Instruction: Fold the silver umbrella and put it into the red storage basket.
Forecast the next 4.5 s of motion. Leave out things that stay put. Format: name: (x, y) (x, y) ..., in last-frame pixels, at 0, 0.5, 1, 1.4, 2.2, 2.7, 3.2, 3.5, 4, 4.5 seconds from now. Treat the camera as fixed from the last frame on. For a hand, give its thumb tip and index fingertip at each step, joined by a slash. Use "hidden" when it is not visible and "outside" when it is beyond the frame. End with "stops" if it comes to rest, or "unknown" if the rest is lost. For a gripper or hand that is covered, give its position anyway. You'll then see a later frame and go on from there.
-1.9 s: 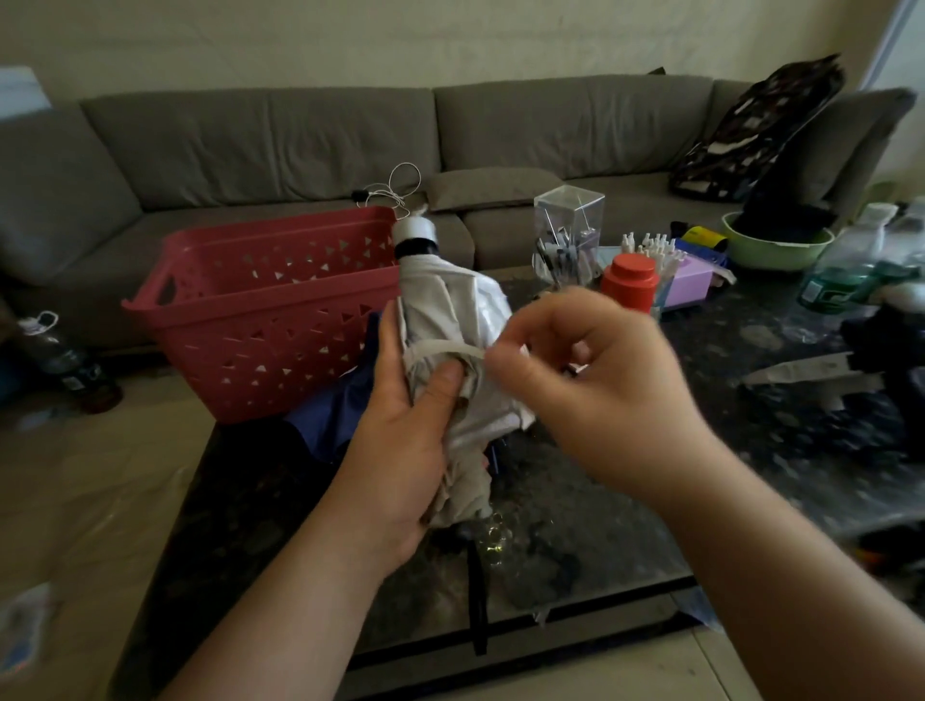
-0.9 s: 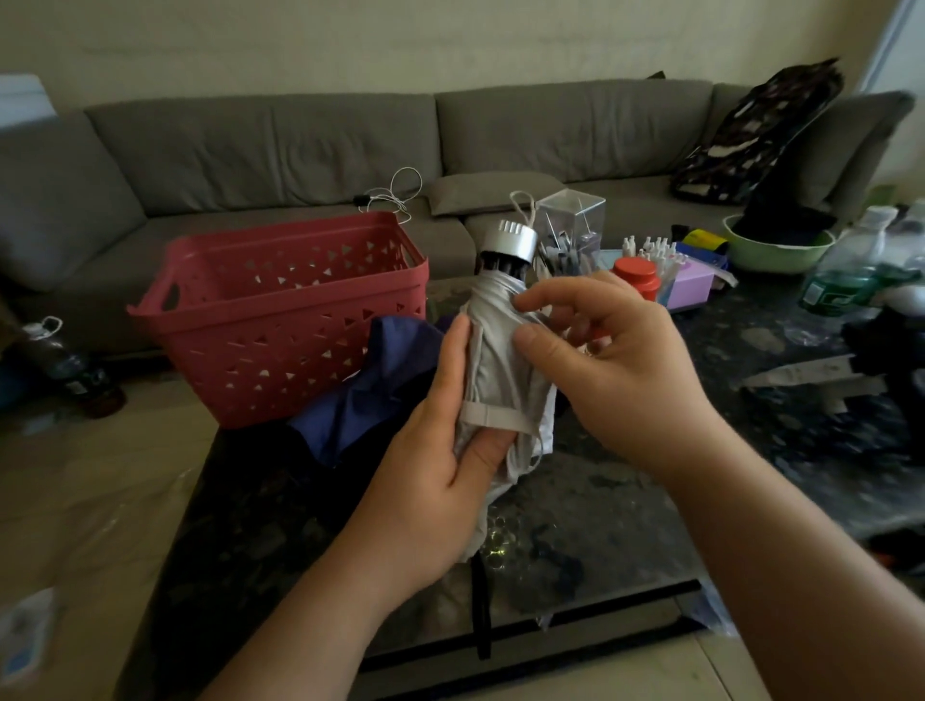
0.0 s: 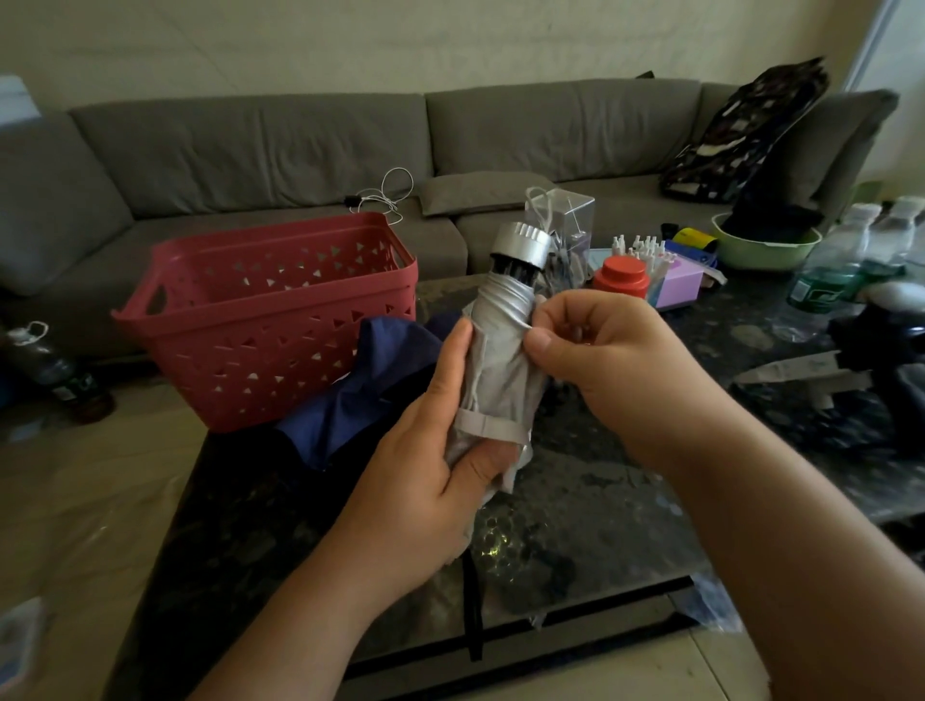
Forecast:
silver folding umbrella: (499, 390) (482, 397) (440, 383) (451, 384) (448, 374) (476, 386) (467, 379) (472, 375) (487, 406) (477, 394)
left hand: (516, 428)/(468, 314) (497, 464)/(449, 322) (484, 426)/(390, 300) (488, 441)/(445, 299) (467, 427)/(500, 356) (467, 390)/(516, 366) (445, 366)/(440, 322) (470, 390)/(435, 311) (467, 416)/(470, 345) (460, 398)/(453, 331)
right hand: (527, 342)/(529, 357) (510, 324)/(523, 330) (469, 373)/(492, 409) (495, 362)/(512, 389) (470, 357)/(517, 368) (497, 352)/(520, 380) (534, 322)/(547, 292) (508, 321)/(474, 285) (518, 366)/(502, 360) (503, 341)/(515, 337)

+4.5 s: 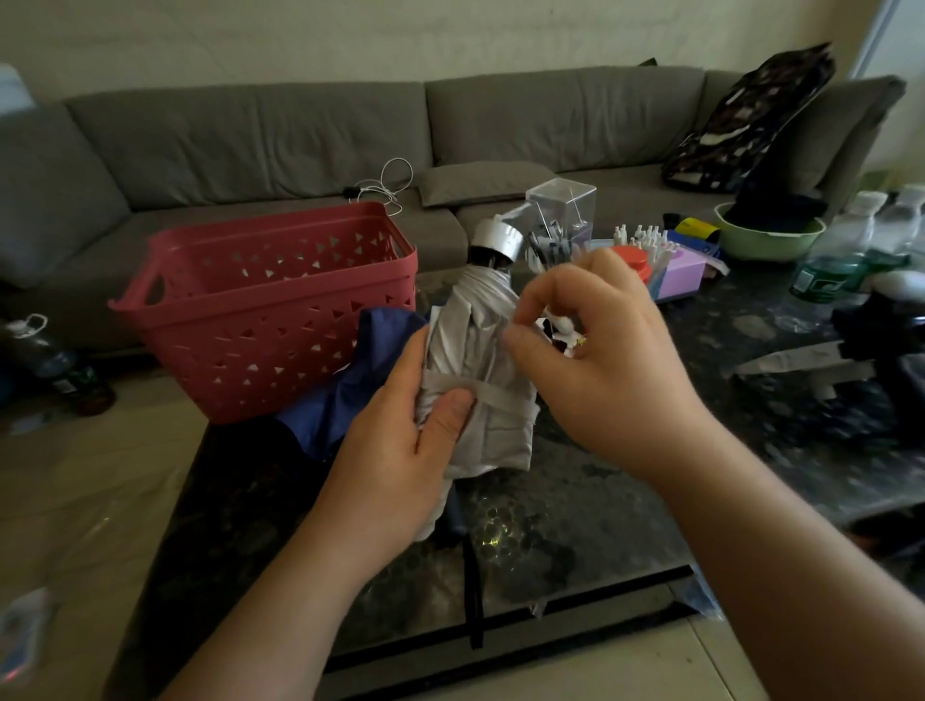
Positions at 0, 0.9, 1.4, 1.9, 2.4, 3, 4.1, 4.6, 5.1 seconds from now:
silver folding umbrella: (477, 383) (466, 382) (484, 398) (418, 351) (402, 359) (426, 364) (457, 372) (464, 385) (465, 400)
left hand: (460, 387)/(453, 320) (466, 385)/(443, 314) (483, 391)/(483, 338) (410, 349)/(363, 301) (400, 353)/(359, 313) (432, 361)/(384, 312) (446, 362)/(485, 345) (454, 369)/(514, 370) (455, 374)/(478, 342)
right hand: (504, 329)/(516, 325) (472, 348)/(495, 355) (503, 332)/(499, 366) (433, 404)/(450, 411) (443, 391)/(444, 395) (461, 378)/(492, 388) (467, 344)/(494, 399) (478, 358)/(463, 386) (448, 355)/(483, 399)

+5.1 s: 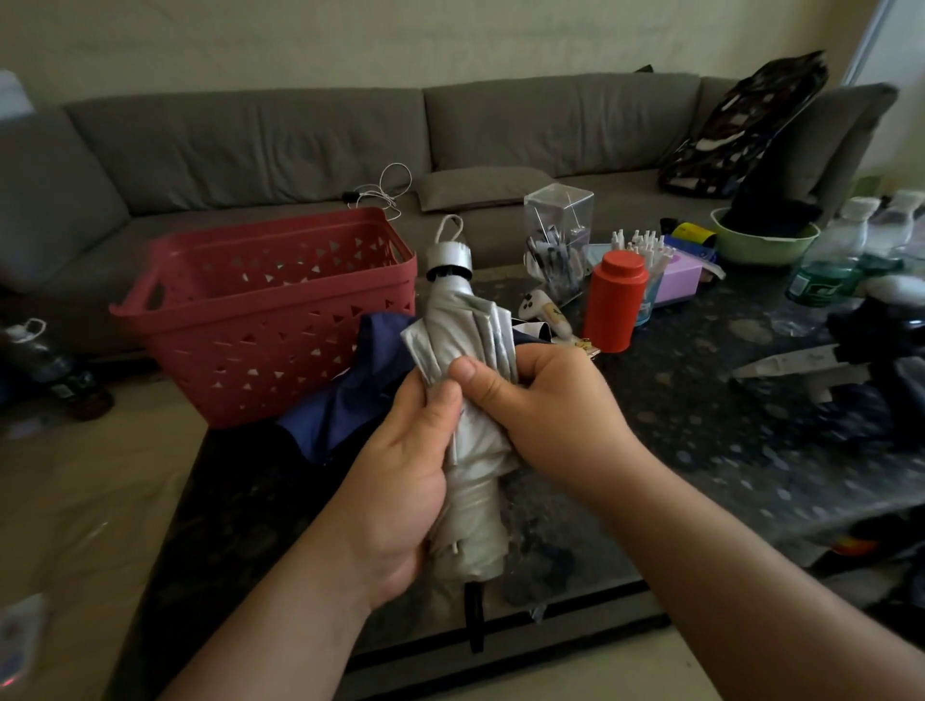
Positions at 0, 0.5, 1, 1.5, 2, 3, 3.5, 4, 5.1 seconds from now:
silver folding umbrella: (465, 405) (461, 387) (451, 358) (405, 352) (448, 368) (488, 392) (509, 403) (496, 397) (452, 362)
left hand: (455, 379)/(478, 347) (479, 397)/(451, 331) (469, 398)/(425, 317) (431, 371)/(365, 300) (474, 395)/(425, 320) (509, 427)/(470, 360) (531, 442)/(488, 329) (506, 418)/(502, 346) (497, 411)/(454, 320)
right hand: (449, 360)/(482, 403) (529, 299)/(547, 291) (435, 384)/(452, 360) (481, 337)/(498, 346) (449, 341)/(471, 368) (481, 360)/(487, 342) (477, 326)/(504, 347) (498, 331)/(516, 329) (514, 343)/(516, 372)

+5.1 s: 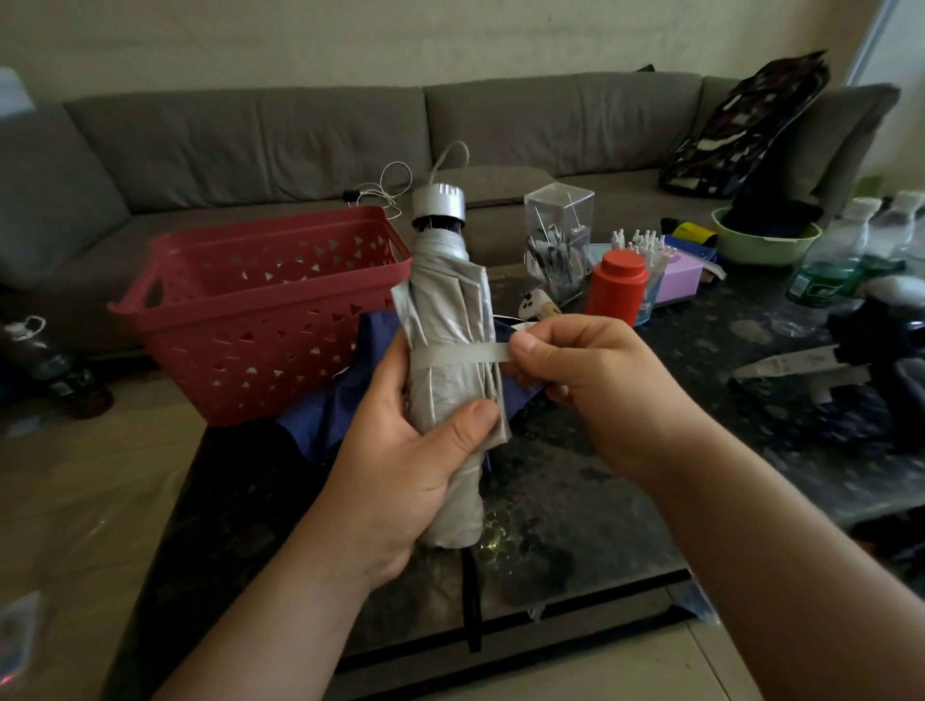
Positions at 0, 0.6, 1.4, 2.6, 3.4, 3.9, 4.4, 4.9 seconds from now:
silver folding umbrella: (451, 361) (459, 379) (456, 369) (479, 394) (484, 397) (428, 368) (445, 362) (468, 385)
left hand: (496, 410)/(453, 319) (501, 406)/(441, 295) (473, 396)/(417, 300) (510, 419)/(464, 309) (520, 431)/(470, 319) (469, 386)/(401, 289) (473, 388)/(434, 264) (519, 433)/(511, 354)
right hand: (514, 342)/(515, 372) (479, 368)/(497, 391) (478, 352)/(495, 366) (494, 329)/(497, 299) (485, 324)/(500, 328) (463, 368)/(496, 398) (481, 359)/(501, 390) (488, 371)/(496, 394)

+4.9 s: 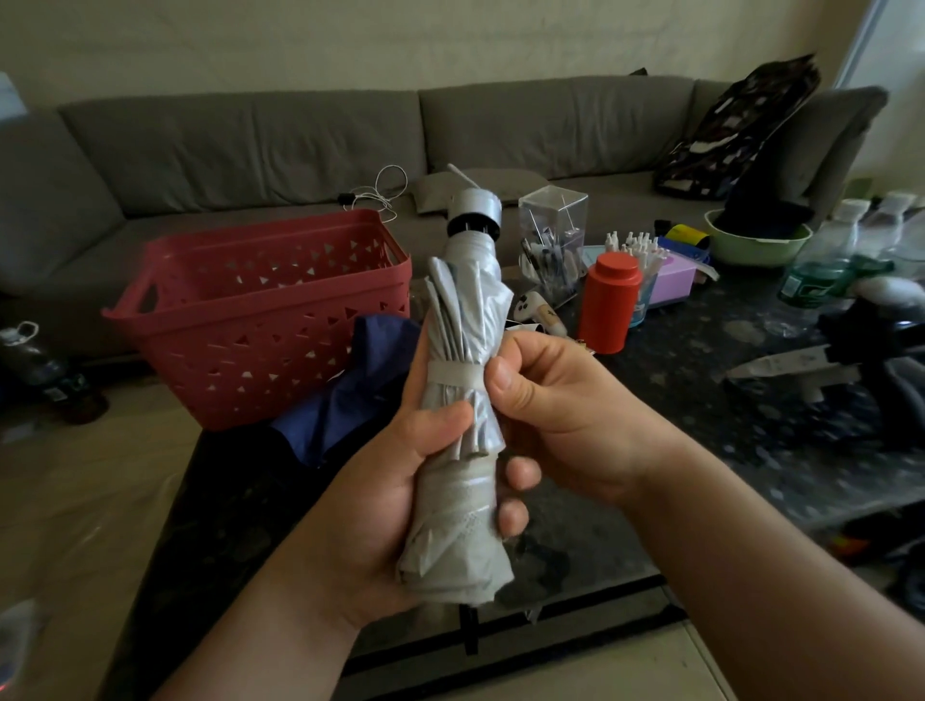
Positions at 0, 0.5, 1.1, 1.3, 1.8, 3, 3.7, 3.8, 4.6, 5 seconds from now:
silver folding umbrella: (461, 387) (448, 386) (445, 382) (441, 378) (433, 386) (480, 410) (497, 401) (491, 395) (515, 357) (393, 423)
left hand: (511, 435)/(504, 356) (457, 378)/(485, 347) (449, 370)/(504, 380) (441, 363)/(495, 382) (432, 367)/(498, 390) (496, 420)/(478, 342) (512, 460)/(455, 382) (502, 452)/(452, 401) (443, 449)/(463, 410) (270, 314)/(314, 282)
right hand: (480, 374)/(489, 396) (450, 363)/(485, 396) (483, 344)/(488, 382) (477, 348)/(489, 389) (457, 365)/(475, 402) (461, 382)/(478, 344) (493, 336)/(487, 334) (483, 337)/(473, 336) (497, 339)/(475, 353) (394, 465)/(389, 445)

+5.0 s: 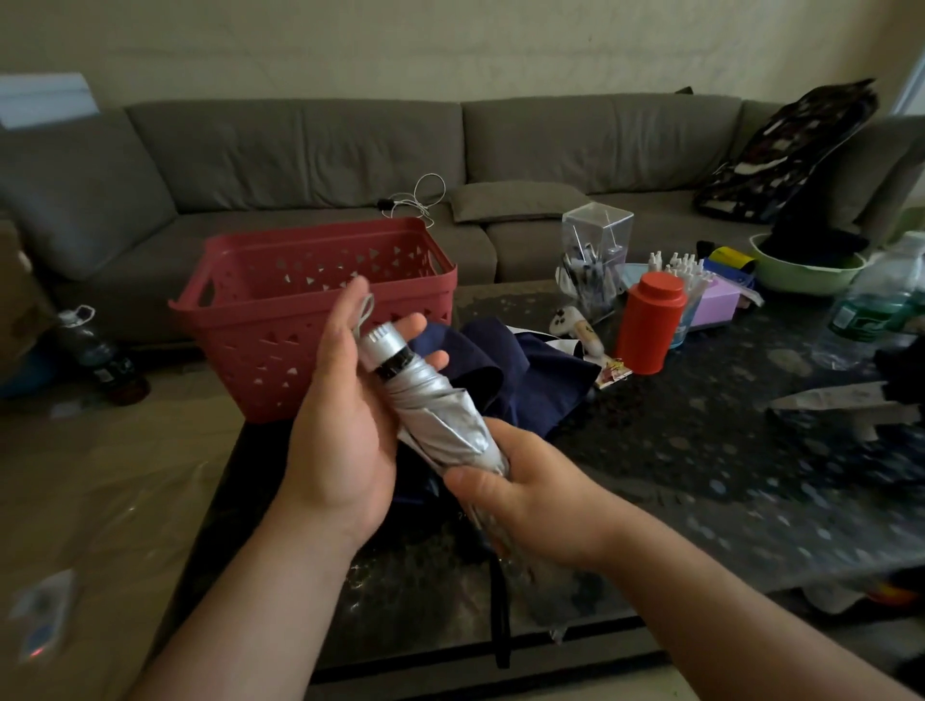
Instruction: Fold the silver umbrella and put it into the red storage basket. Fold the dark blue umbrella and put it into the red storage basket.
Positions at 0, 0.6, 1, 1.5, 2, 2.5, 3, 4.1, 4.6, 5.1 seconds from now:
silver folding umbrella: (448, 431) (400, 369) (329, 253) hidden hidden hidden hidden hidden hidden hidden
dark blue folding umbrella: (484, 387) (484, 387) (484, 387) (484, 387) (484, 387) (492, 411) (487, 389) (482, 255) (450, 276) (513, 227)
left hand: (344, 318)/(382, 289) (324, 296)/(320, 267) (264, 251)/(263, 246) (265, 330)/(281, 326) (407, 364)/(428, 356) (480, 525)/(481, 483) (502, 497)/(455, 456) unknown
right hand: (446, 472)/(439, 452) (418, 428)/(406, 367) (368, 255)/(372, 235) (395, 298)/(380, 301) (505, 361)/(496, 346) (499, 514)/(507, 499) (471, 450)/(467, 465) (511, 412)/(527, 423) (491, 421)/(504, 445) (503, 404)/(520, 408)

